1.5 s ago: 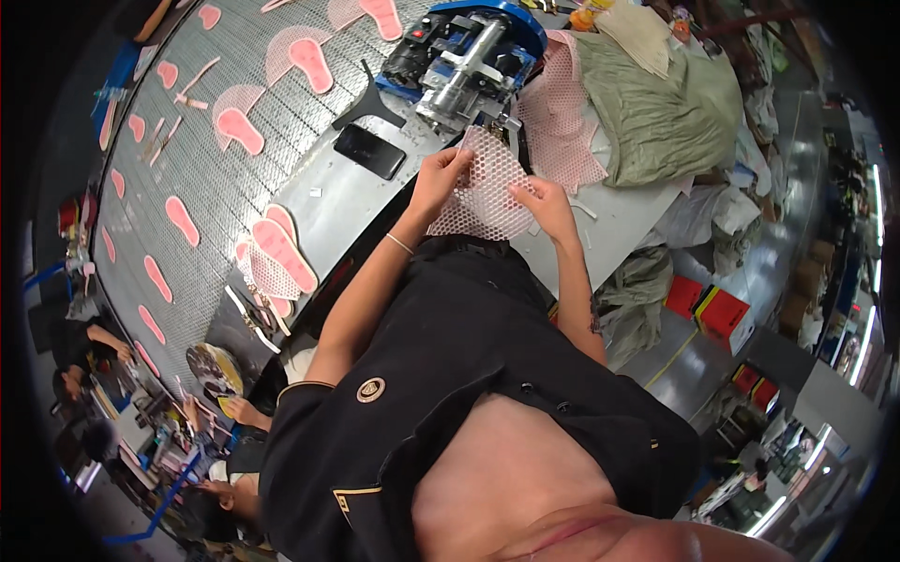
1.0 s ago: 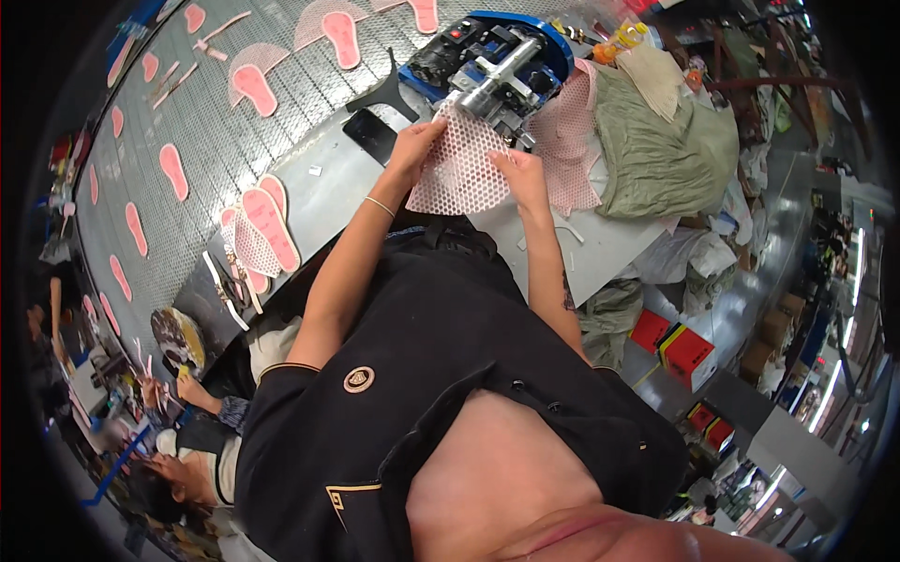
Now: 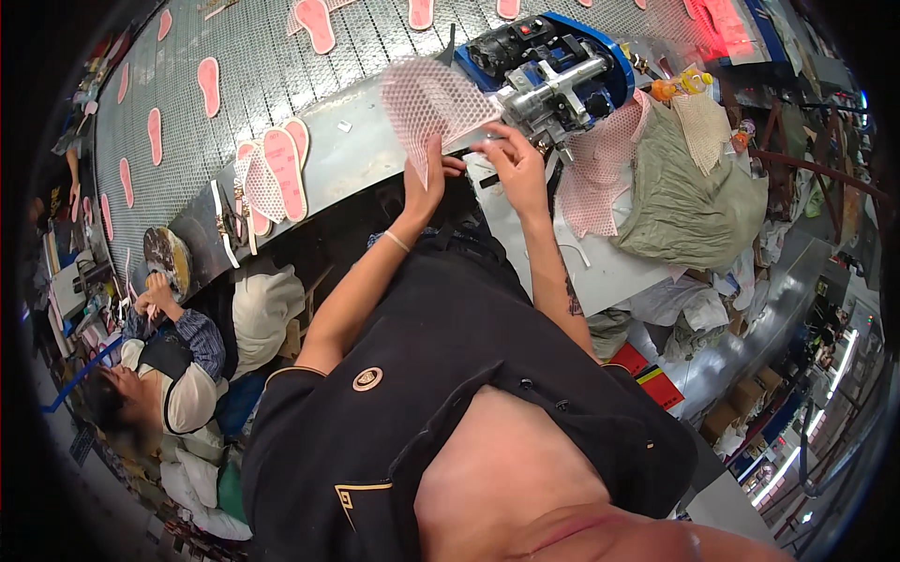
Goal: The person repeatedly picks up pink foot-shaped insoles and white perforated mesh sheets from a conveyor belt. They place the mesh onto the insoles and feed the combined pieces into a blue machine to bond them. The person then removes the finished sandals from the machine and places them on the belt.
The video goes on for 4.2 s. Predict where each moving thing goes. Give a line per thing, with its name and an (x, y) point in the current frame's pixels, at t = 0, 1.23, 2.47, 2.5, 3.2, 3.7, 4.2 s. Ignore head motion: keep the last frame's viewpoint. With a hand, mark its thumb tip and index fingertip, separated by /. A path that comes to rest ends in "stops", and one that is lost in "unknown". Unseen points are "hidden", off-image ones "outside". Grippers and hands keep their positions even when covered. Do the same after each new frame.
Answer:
white perforated mesh sheet: (433, 110) (141, 54) (316, 30) (314, 29) (273, 27) stops
pink foot-shaped insole: (210, 86) (210, 86) (221, 70) (224, 72) (230, 76) (277, 45) (277, 45)
left hand: (437, 137)/(452, 138) (158, 57)/(133, 52) (244, 74)/(219, 74) (243, 78)/(219, 78) (248, 94)/(215, 98) (311, 76)/(285, 51) (379, 162)/(370, 122)
right hand: (489, 146)/(487, 131) (310, 76)/(322, 44) (344, 16)/(323, 16) (341, 15)/(320, 15) (328, 67)/(315, 78) (484, 199)/(478, 196) (568, 222)/(578, 223)

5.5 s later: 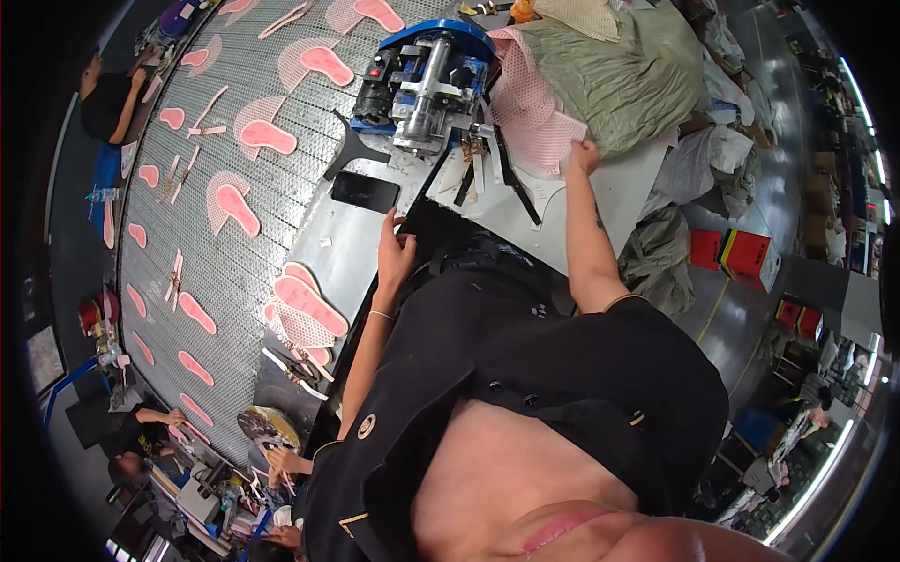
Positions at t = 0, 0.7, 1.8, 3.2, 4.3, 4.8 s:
white perforated mesh sheet: (546, 133) (482, 201) (417, 179) (319, 246) (216, 221) (216, 221)
pink foot-shaped insole: (197, 312) (197, 312) (197, 312) (197, 312) (195, 277) (196, 264)
left hand: (414, 235)/(399, 206) (457, 182)/(463, 186) (396, 190)/(398, 192) (289, 296)/(254, 279) (221, 278)/(201, 285) (221, 273)/(197, 285)
right hand: (578, 140)/(585, 143) (483, 184)/(482, 179) (437, 165)/(441, 170) (282, 280)/(262, 199) (261, 210)/(264, 194) (271, 219)/(270, 201)

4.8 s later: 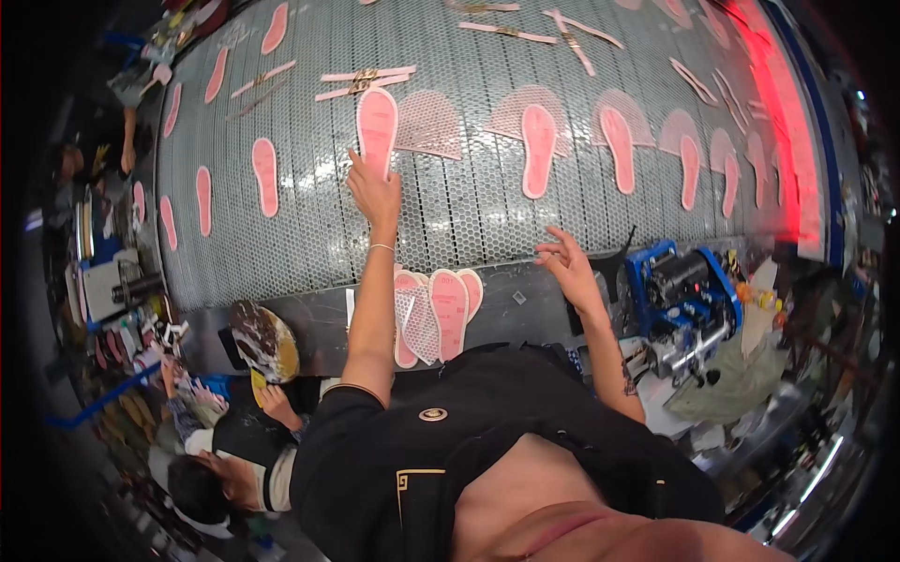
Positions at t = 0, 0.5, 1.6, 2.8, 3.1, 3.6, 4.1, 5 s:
white perforated mesh sheet: hidden hidden (670, 356) (628, 358) (613, 325) (611, 322) (626, 378) (512, 337)
pink foot-shaped insole: (375, 133) (450, 165) stops
left hand: (387, 174)/(348, 152) (496, 245)/(488, 209) (571, 388)/(585, 364) (631, 343)/(626, 352) (610, 339)/(604, 338) (620, 357)/(620, 369) (622, 405)/(633, 389) (512, 371)/(520, 348)
right hand: (544, 257)/(548, 231) (576, 363)/(584, 349) (671, 384)/(674, 385) (645, 379)/(638, 375) (639, 352)/(632, 349) (650, 362)/(646, 357) (646, 406)/(658, 376) (564, 358)/(576, 322)

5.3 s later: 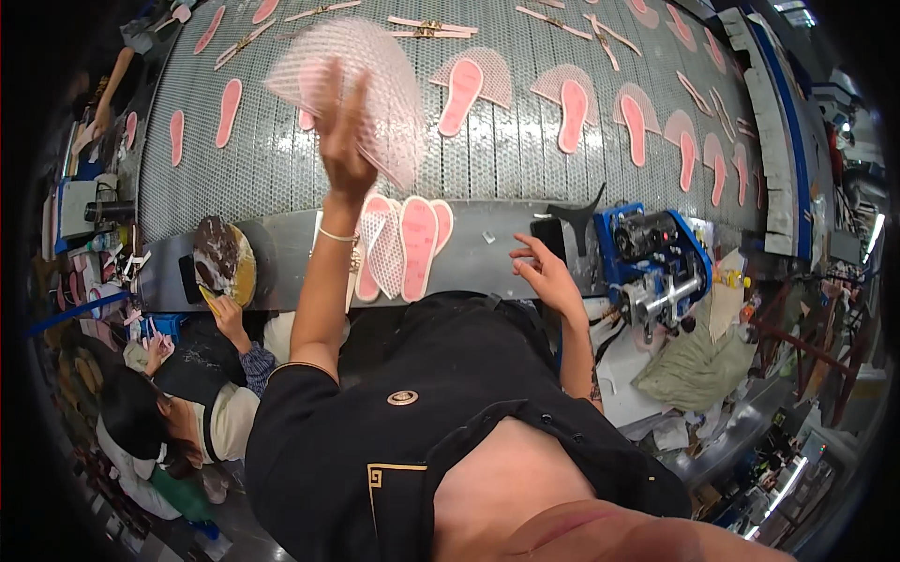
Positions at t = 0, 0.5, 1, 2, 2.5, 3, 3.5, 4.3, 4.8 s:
white perforated mesh sheet: (354, 96) (373, 67) (400, 65) stops
white perforated mesh sheet: hidden hidden hidden hidden hidden (638, 312) (648, 380) (593, 353) (593, 341)
pink foot-shaped insole: (309, 96) (309, 96) (317, 94) (402, 88) stops
left hand: (379, 115)/(368, 74) (365, 97)/(360, 67) (325, 124)/(300, 118) (441, 210)/(428, 179) (502, 242)/(495, 248) (503, 303)/(500, 311) (576, 341)/(576, 338) (606, 311)/(598, 325) (605, 303)/(598, 307)
right hand: (518, 265)/(521, 236) (512, 208)/(511, 190) (508, 205)/(507, 187) (516, 281)/(520, 263) (554, 364)/(565, 358) (630, 331)/(627, 335) (652, 387)/(652, 384) (609, 371)/(608, 360) (611, 357)/(607, 352)

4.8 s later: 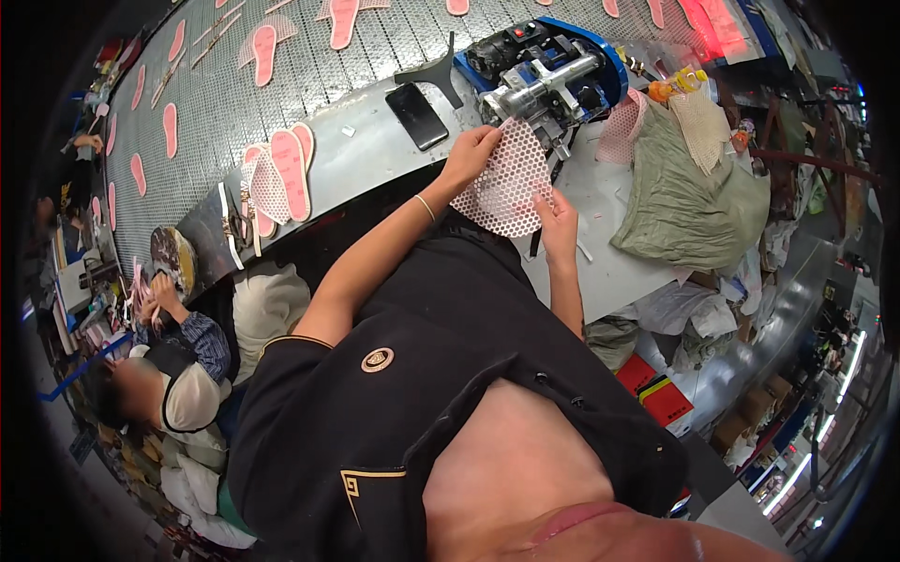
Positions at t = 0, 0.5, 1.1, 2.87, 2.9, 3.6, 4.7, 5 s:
white perforated mesh sheet: (506, 183) (470, 134) (448, 114) (265, 115) (263, 114) (318, 65) (233, 61) (233, 61)
pink foot-shaped insole: (170, 129) (170, 129) (170, 129) (170, 129) (170, 129) (170, 129) (190, 122) (220, 84)
left hand: (498, 132)/(500, 144) (454, 132)/(452, 131) (458, 140)/(470, 151) (211, 142)/(222, 120) (210, 142)/(219, 117) (296, 82)/(293, 54) (209, 127)/(184, 144) (235, 95)/(212, 108)
right hand: (537, 193)/(531, 191) (504, 140)/(498, 148) (508, 136)/(503, 143) (321, 47)/(333, 20) (322, 43)/(333, 17) (324, 46)/(302, 56) (253, 80)/(244, 95) (321, 90)/(317, 103)

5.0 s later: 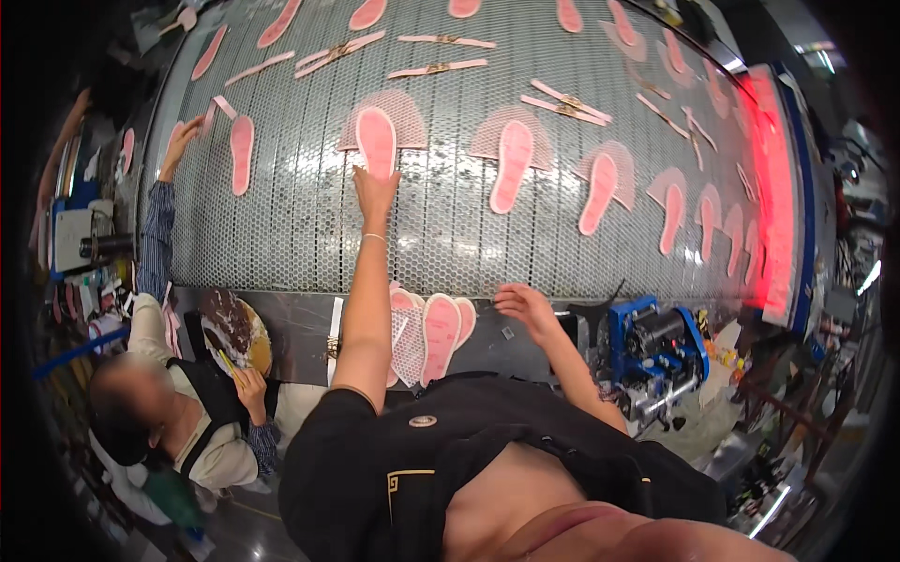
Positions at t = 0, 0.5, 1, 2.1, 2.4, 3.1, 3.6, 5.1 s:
pink foot-shaped insole: (375, 145) (414, 161) stops
left hand: (389, 175)/(349, 165) (541, 362)/(533, 308) (605, 477)/(623, 417) (641, 516)/(639, 512) (644, 516)/(647, 510) (637, 512)/(637, 511) (637, 513)/(647, 518) (638, 506)/(635, 508)
right hand: (515, 284)/(499, 288) (556, 344)/(534, 297) (654, 496)/(640, 458) (657, 514)/(678, 491) (652, 523)/(677, 498) (641, 519)/(675, 508) (649, 519)/(679, 508) (673, 512)/(680, 489)

